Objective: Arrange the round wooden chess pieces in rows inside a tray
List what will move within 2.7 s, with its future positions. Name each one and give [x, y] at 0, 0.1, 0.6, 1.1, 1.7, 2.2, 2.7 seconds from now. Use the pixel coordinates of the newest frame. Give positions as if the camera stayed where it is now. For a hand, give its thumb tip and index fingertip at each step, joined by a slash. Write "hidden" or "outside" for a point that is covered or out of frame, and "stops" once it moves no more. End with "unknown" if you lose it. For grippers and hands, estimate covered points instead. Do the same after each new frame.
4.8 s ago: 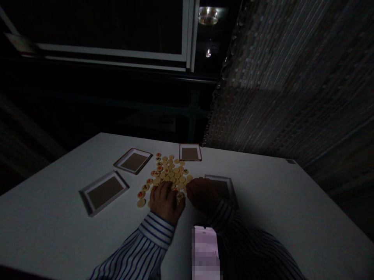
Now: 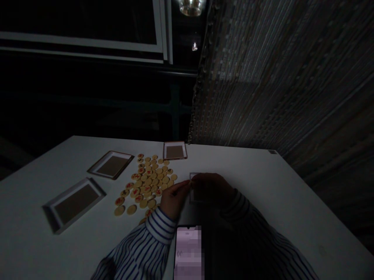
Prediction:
right hand: [195, 184]/[192, 183] [195, 184]/[193, 183] [196, 186]/[193, 181] [194, 190]/[195, 187] [198, 187]/[200, 185] [204, 190]/[204, 188] [201, 195]/[201, 191]

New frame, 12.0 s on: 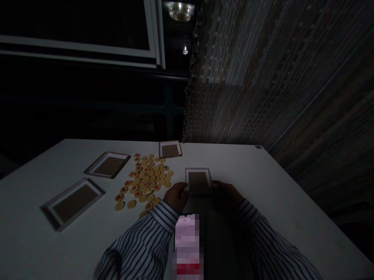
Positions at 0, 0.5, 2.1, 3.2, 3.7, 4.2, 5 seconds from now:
round wooden chess piece with dark character: hidden hidden hidden [147, 192] [145, 190] [143, 186] [171, 189]
left hand: [186, 192]/[187, 185] [186, 192]/[187, 184] [147, 195]/[148, 190] [147, 194]/[148, 191] [144, 191]/[145, 189] [142, 189]/[143, 187] [168, 192]/[169, 190]

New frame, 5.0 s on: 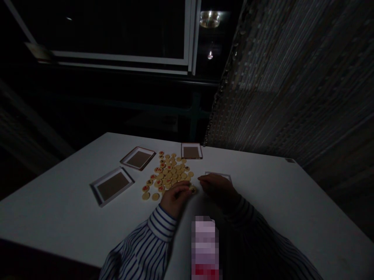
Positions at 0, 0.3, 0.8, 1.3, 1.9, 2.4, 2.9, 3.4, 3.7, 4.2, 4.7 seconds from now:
round wooden chess piece with dark character: [193, 190] [199, 188] [206, 179] hidden hidden hidden hidden hidden hidden hidden hidden
left hand: [190, 192]/[191, 191] [197, 191]/[198, 190] [206, 182]/[207, 183] [211, 181]/[213, 180] [209, 183]/[210, 179] [209, 182]/[209, 178] stops
right hand: [202, 182]/[198, 180] [208, 182]/[204, 182] [212, 181]/[209, 181] [218, 182]/[214, 179] [217, 180]/[213, 175] [215, 180]/[211, 177] [214, 181]/[211, 178] [214, 182]/[212, 178] [214, 181]/[211, 178] [213, 183]/[209, 178] [210, 182]/[209, 183]

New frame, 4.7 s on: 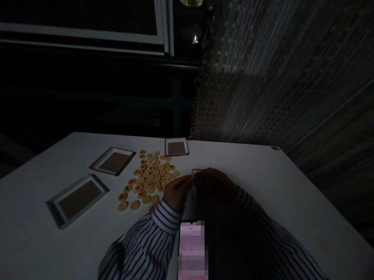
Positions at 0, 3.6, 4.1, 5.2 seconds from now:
left hand: [191, 180]/[193, 177] [186, 183]/[188, 178] [140, 180]/[140, 175] [142, 203]/[144, 196]
right hand: [195, 183]/[195, 182] [208, 182]/[209, 183] [199, 185]/[202, 186] [161, 210]/[161, 205]

